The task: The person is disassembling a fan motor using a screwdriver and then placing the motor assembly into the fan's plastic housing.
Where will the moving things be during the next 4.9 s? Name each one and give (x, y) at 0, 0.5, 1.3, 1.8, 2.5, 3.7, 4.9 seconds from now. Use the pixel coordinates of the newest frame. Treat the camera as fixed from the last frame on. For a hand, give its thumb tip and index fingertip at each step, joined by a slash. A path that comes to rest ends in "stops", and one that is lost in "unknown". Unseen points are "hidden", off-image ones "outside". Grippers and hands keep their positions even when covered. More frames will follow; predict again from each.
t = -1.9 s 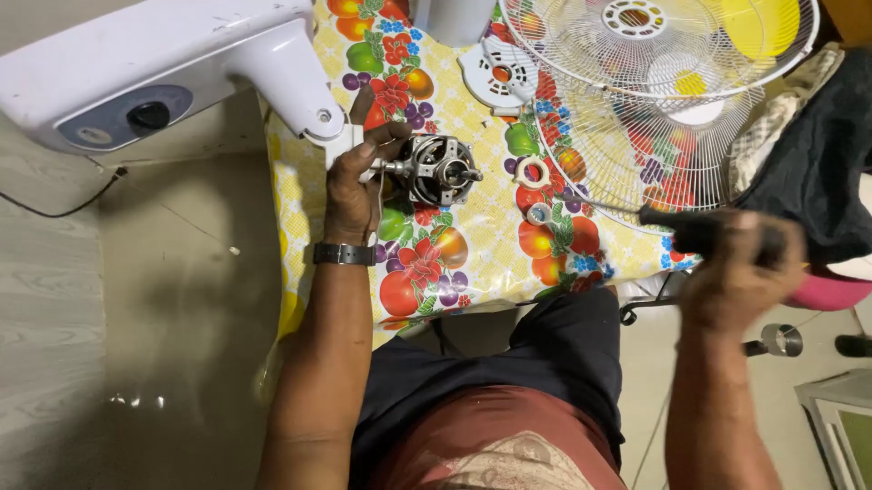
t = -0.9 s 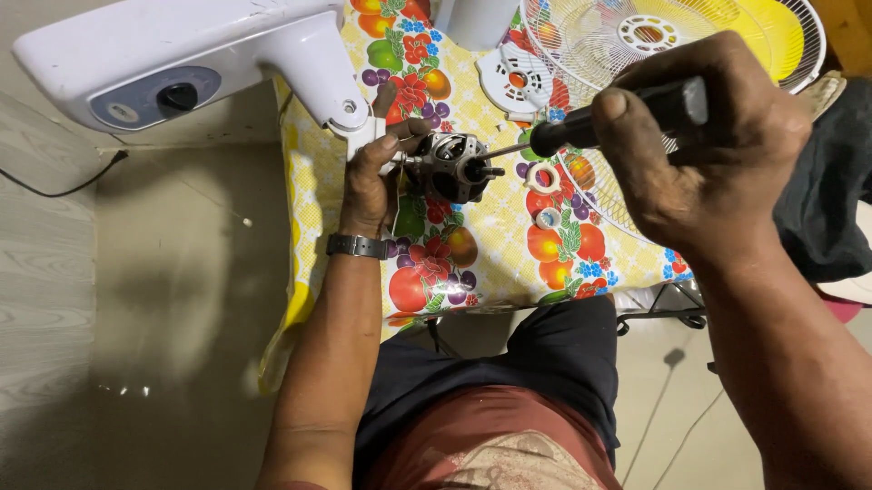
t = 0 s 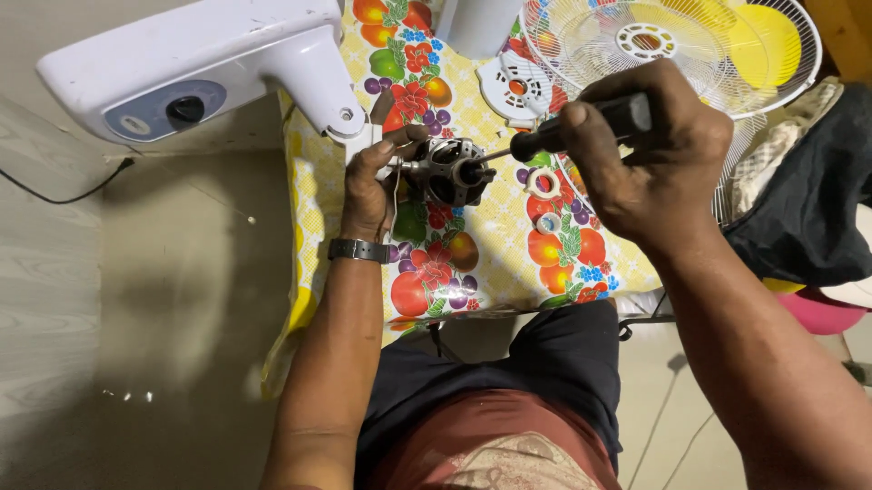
black-handled screwdriver: (548, 137) (648, 199) (587, 213) (583, 222) (568, 257) stops
right hand: (570, 99)/(590, 110) (681, 232)/(689, 227) (599, 238)/(611, 227) (485, 180)/(474, 157) (480, 166)/(493, 161) (479, 163)/(492, 160) (493, 162)/(504, 125)

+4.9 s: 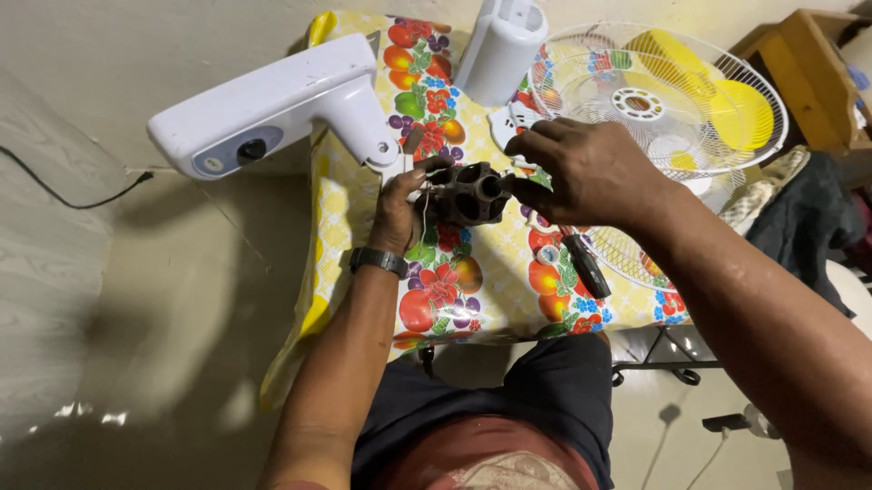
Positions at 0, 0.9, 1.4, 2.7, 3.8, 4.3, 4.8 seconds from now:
right hand: (508, 191)/(520, 160) (502, 183)/(546, 202) (502, 205)/(514, 172) (510, 193)/(525, 190) (505, 193)/(523, 171) (508, 185)/(528, 179) (508, 189)/(520, 183)

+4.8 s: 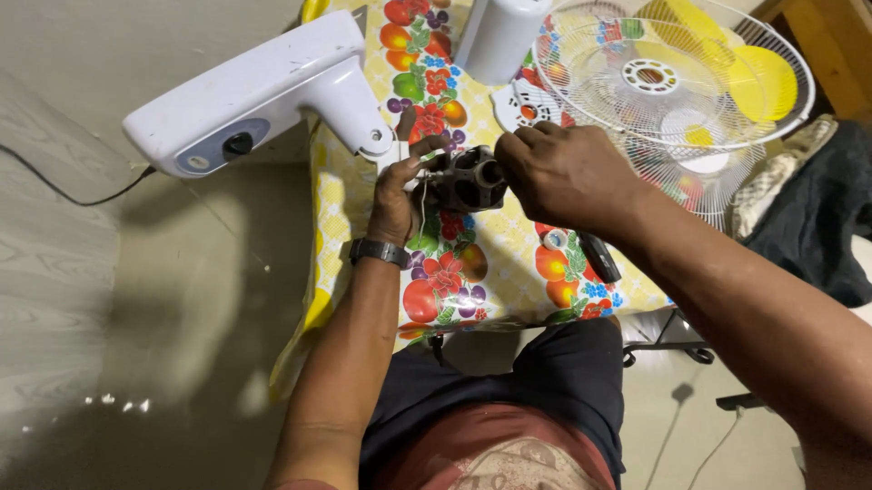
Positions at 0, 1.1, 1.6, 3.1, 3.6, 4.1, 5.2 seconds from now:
white fan base with attached motor: (326, 90) (325, 86) (330, 88) (336, 89) (345, 96) stops
left hand: (417, 161)/(443, 136) (426, 155)/(448, 128) (427, 158)/(440, 120) (420, 180)/(417, 119) (430, 187)/(425, 123) stops
right hand: (507, 175)/(520, 168) (502, 166)/(533, 172) (563, 242)/(567, 267) (511, 202)/(519, 192) (522, 204)/(523, 196) (519, 206)/(521, 204) (506, 221)/(541, 207)

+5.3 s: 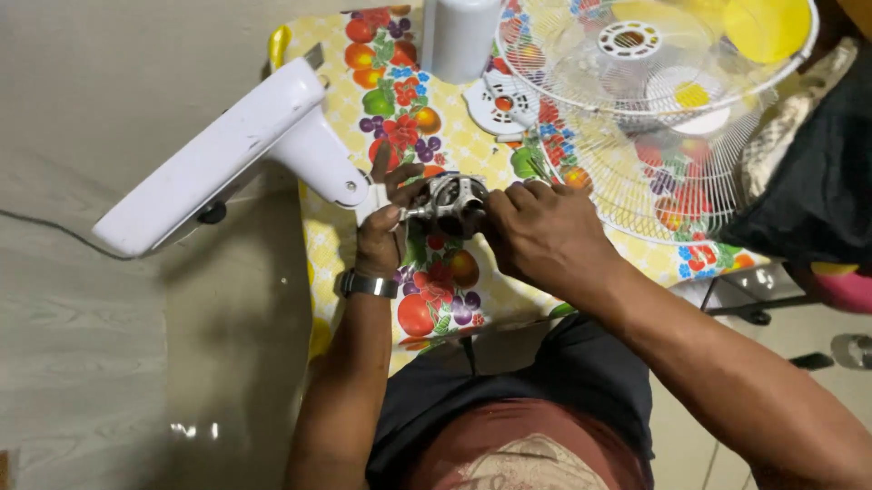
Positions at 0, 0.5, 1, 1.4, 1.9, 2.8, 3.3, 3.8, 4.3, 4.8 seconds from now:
white fan base with attached motor: (300, 144) (281, 147) (274, 197) (307, 205) (367, 215) (371, 198) (341, 223) (370, 235) (309, 349) (287, 261)
left hand: (394, 207)/(388, 146) (371, 185)/(385, 142) (383, 208)/(398, 179) (473, 267)/(474, 224) (527, 372)/(531, 246) (518, 362)/(509, 249) (541, 308)/(515, 276) (591, 393)/(571, 305) (538, 375)/(536, 297) (432, 218)/(444, 191)
right hand: (485, 223)/(506, 221) (539, 276)/(541, 285) (538, 260)/(527, 229) (564, 308)/(536, 260) (658, 324)/(598, 267) (615, 316)/(516, 321) (632, 329)/(558, 278) (631, 311)/(575, 279) (581, 286)/(514, 294) (576, 236)/(522, 248)

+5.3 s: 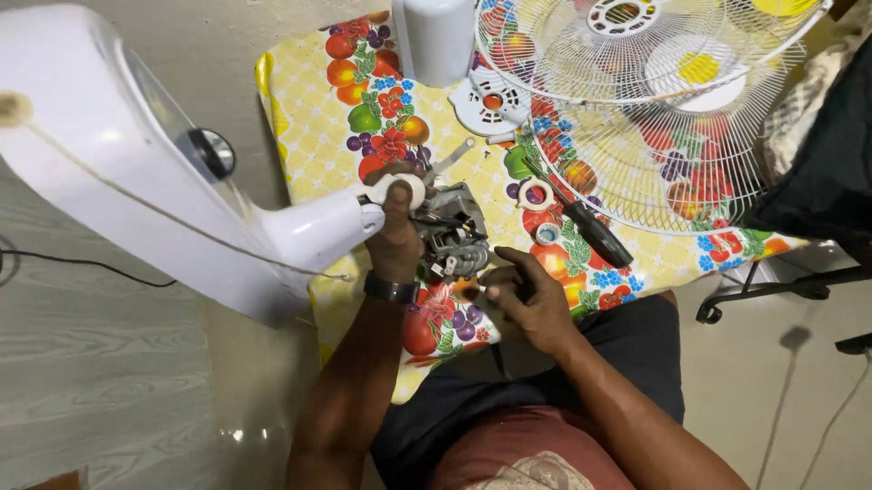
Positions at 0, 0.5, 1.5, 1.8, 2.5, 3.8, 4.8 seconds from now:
white fan base with attached motor: (259, 245) (257, 236) (277, 233) (284, 234) (270, 242) (258, 236) (225, 269)
left hand: (400, 182)/(405, 172) (402, 188)/(407, 169) (411, 195)/(412, 170) (411, 191)/(415, 170) (368, 189)/(390, 170) (321, 189)/(361, 175) (339, 226)/(360, 202)
right hand: (494, 290)/(502, 246) (483, 273)/(487, 244) (470, 182)/(473, 129) (463, 208)/(475, 140) (481, 280)/(483, 248) (461, 281)/(453, 294) (479, 249)/(448, 255)

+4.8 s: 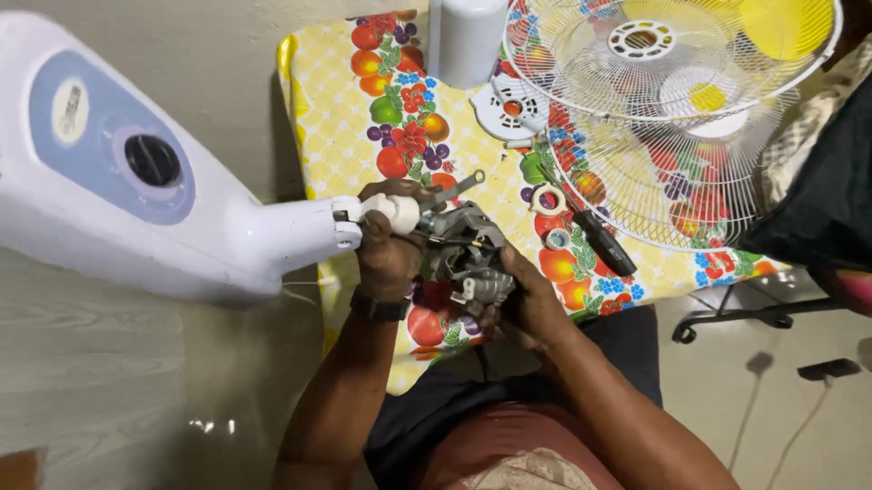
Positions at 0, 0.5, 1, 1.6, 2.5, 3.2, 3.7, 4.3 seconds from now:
white fan base with attached motor: (252, 242) (272, 343) (272, 346) (284, 321) (311, 355) (313, 390) (329, 378) (374, 427)
left hand: (370, 211)/(389, 191) (408, 276)/(417, 248) (474, 298)/(471, 286) (479, 340)/(484, 302) (520, 336)/(511, 299) (517, 359)/(518, 328) (550, 372)/(532, 330) (556, 405)/(539, 348)
right hand: (505, 247)/(469, 252) (573, 275)/(512, 293) (600, 371)/(577, 288) (593, 343)/(569, 293) (598, 404)/(592, 336) (568, 406)/(611, 300) (581, 402)/(594, 283) (682, 392)/(608, 298)

